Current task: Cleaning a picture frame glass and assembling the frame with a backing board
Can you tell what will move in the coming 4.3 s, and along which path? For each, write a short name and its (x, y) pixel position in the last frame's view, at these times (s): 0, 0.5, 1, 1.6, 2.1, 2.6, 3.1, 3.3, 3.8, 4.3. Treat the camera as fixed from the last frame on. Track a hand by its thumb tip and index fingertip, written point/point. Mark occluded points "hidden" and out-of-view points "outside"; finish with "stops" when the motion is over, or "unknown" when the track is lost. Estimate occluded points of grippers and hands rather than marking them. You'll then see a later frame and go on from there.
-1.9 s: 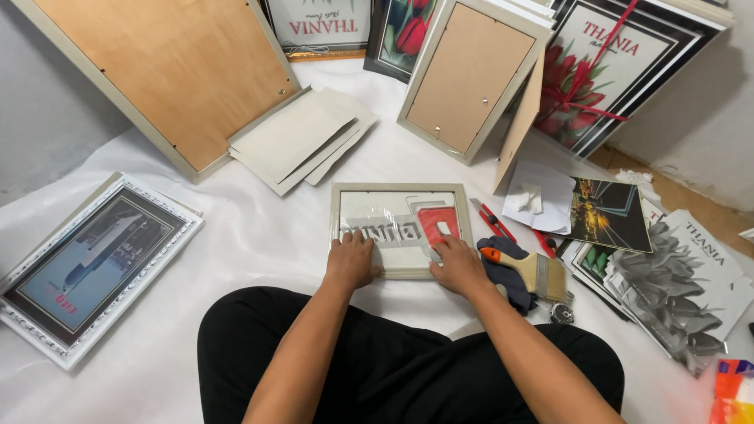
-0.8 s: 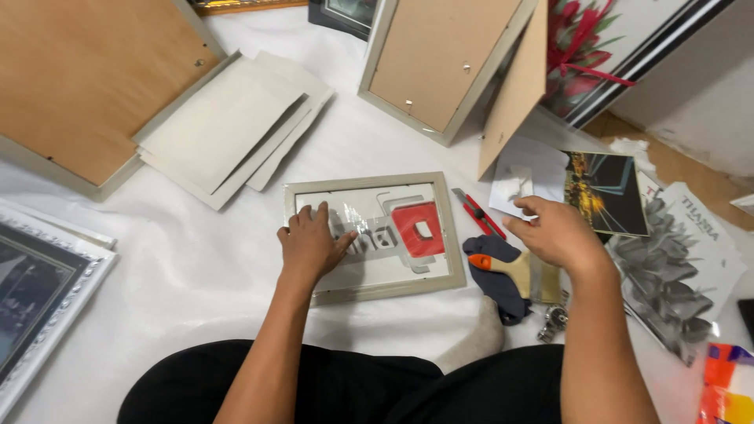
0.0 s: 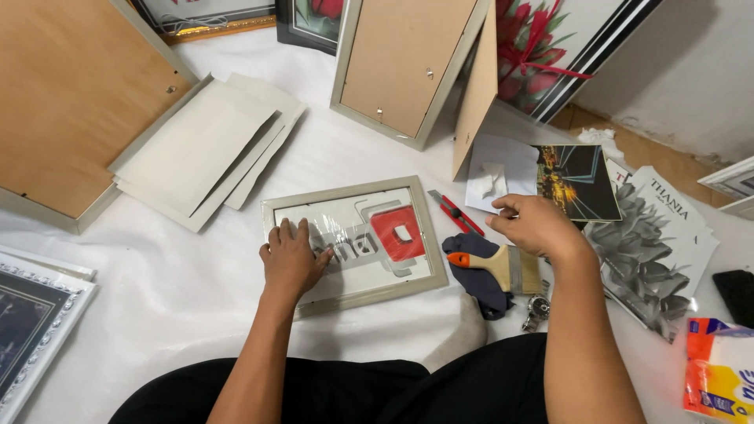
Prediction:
brown backing board: (476, 92) (476, 92) (476, 92) (481, 76) (503, 79) (585, 81) (504, 134) (430, 158) (540, 93) (486, 91)
left hand: (329, 252)/(303, 222) (329, 253)/(298, 223) (332, 260)/(304, 229) (340, 237)/(304, 202) (339, 231)/(298, 194) (337, 261)/(319, 225) (347, 240)/(320, 219) (302, 194)/(331, 204) (337, 205)/(314, 206) (340, 211)/(308, 205)
right hand: (490, 222)/(495, 212) (504, 218)/(502, 199) (430, 267)/(432, 246) (463, 149)/(479, 141) (493, 131)/(491, 146) (574, 136)/(561, 134) (557, 151)/(554, 152) (486, 164)/(483, 160) (536, 146)/(532, 155) (486, 138)/(483, 157)

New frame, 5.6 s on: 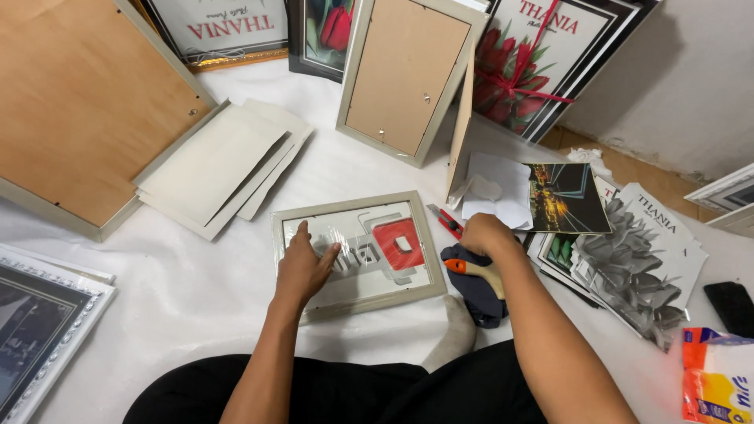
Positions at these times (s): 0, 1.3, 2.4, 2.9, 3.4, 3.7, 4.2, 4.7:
paintbrush with orange-tipped handle: (489, 274) (320, 283) (415, 255) (415, 238) (398, 177) (379, 226) (375, 207) (363, 225)
left hand: (336, 244)/(303, 226) (294, 284)/(263, 246) (320, 282)/(283, 241) (398, 329)/(372, 277) (399, 327)/(374, 278) (399, 325)/(375, 278) (398, 325)/(375, 276) (396, 327)/(388, 281)
right hand: (467, 241)/(468, 240) (332, 285)/(328, 271) (427, 243)/(421, 241) (418, 229)/(424, 230) (412, 191)/(412, 183) (384, 206)/(394, 213) (385, 206)/(385, 204) (375, 218)/(379, 210)

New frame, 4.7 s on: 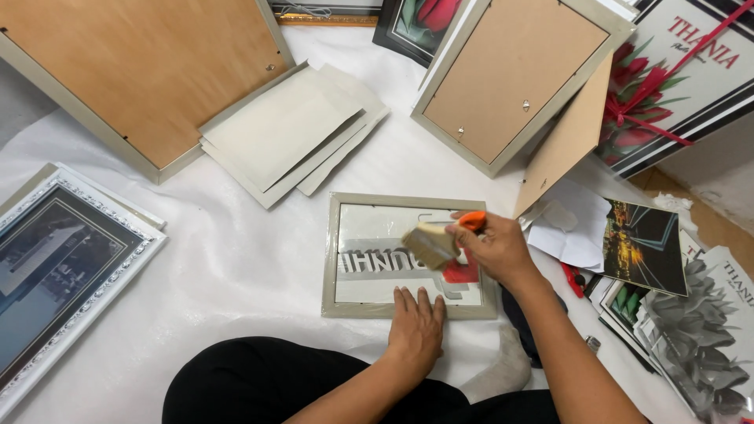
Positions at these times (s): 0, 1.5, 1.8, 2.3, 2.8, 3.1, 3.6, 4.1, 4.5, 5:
paintbrush with orange-tipped handle: (441, 238) (371, 213) (337, 281) (394, 200) (474, 208) (501, 260) (517, 258) (479, 305) (523, 303) (526, 266)
left hand: (437, 346)/(437, 295) (440, 322)/(439, 290) (442, 316)/(439, 289) (437, 328)/(439, 288) (437, 329)/(435, 285) (450, 322)/(433, 276) (412, 271)/(398, 242) (408, 267)/(387, 238) (426, 286)/(412, 247) (429, 301)/(416, 260)
right hand: (451, 232)/(454, 222) (381, 199)/(380, 193) (335, 263)/(335, 261) (407, 176)/(408, 178) (492, 195)/(493, 195) (519, 248)/(517, 242) (535, 250)/(538, 239) (494, 292)/(486, 284) (529, 280)/(531, 280) (538, 251)/(535, 246)

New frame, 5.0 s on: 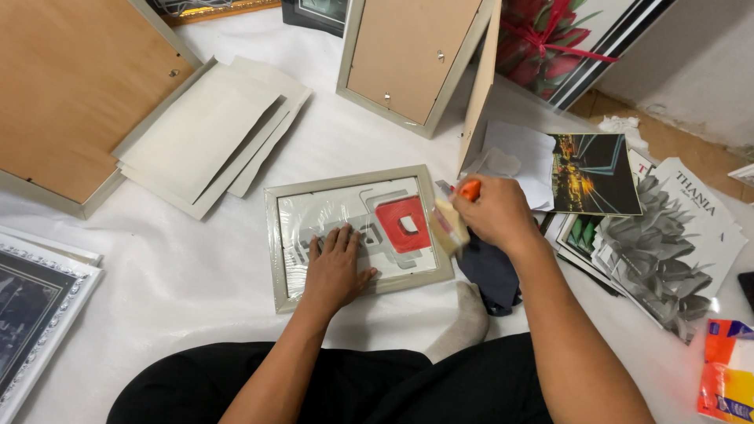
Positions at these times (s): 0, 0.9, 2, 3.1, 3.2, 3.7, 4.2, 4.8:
paintbrush with orange-tipped handle: (452, 218) (436, 180) (439, 124) (399, 225) (412, 260) (519, 212) (523, 225) (524, 221)
left hand: (374, 269)/(356, 232) (377, 270)/(357, 232) (381, 268)/(359, 230) (355, 245)/(350, 214) (352, 243)/(349, 215) (379, 268)/(357, 229) (386, 273)/(360, 233) (387, 283)/(364, 244)
right hand: (459, 201)/(459, 196) (443, 168)/(444, 166) (445, 109)/(450, 107) (408, 213)/(409, 222) (423, 248)/(418, 251) (548, 204)/(557, 197) (553, 231)/(577, 235) (537, 222)/(563, 215)

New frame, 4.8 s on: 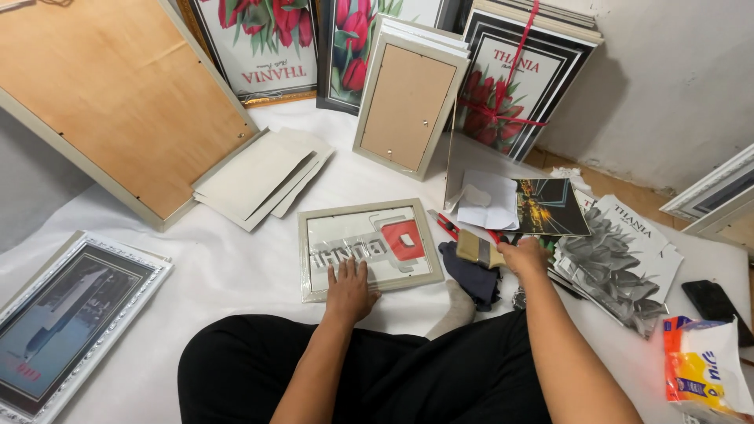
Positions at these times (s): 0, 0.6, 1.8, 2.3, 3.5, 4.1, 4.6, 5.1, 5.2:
brown backing board: (454, 153) (454, 153) (454, 153) (454, 153) (457, 134) (440, 120) (329, 180) (353, 246) (356, 249)
paintbrush with orange-tipped handle: (491, 253) (475, 256) stops
left hand: (379, 295)/(362, 264) (394, 303)/(376, 268) (411, 344)/(409, 348) (385, 329)/(371, 324) (328, 234)/(326, 232) (326, 220)/(316, 217) (266, 215)/(265, 206) (298, 241)/(291, 245) (301, 243)/(291, 253)
right hand: (496, 247)/(519, 244) (421, 295)/(419, 282) (259, 226)/(267, 202) (319, 238)/(322, 222) (462, 168)/(463, 177) (452, 160)/(452, 156) (384, 182)/(383, 177) (394, 233)/(414, 228) (395, 236)/(414, 233)

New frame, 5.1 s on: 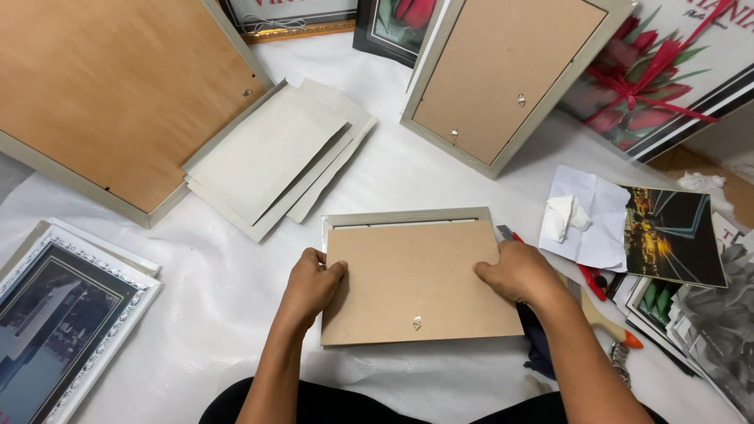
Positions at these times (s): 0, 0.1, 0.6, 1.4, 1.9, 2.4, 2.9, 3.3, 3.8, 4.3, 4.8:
left hand: (343, 266)/(332, 265) (346, 270)/(332, 276) (340, 275)/(329, 269) (411, 351)/(409, 267) (408, 333)/(418, 279) (406, 316)/(420, 280) (371, 284)/(357, 244) (347, 327)/(355, 287) (349, 323)/(352, 294) (350, 317)/(335, 283) (351, 316)/(333, 278)
right hand: (478, 270)/(502, 254) (480, 276)/(502, 263) (469, 280)/(493, 268) (472, 282)/(481, 238) (459, 271)/(477, 242) (463, 277)/(465, 263) (463, 292)/(459, 255) (480, 323)/(455, 287) (483, 310)/(458, 273) (495, 303)/(498, 285) (489, 301)/(484, 283)

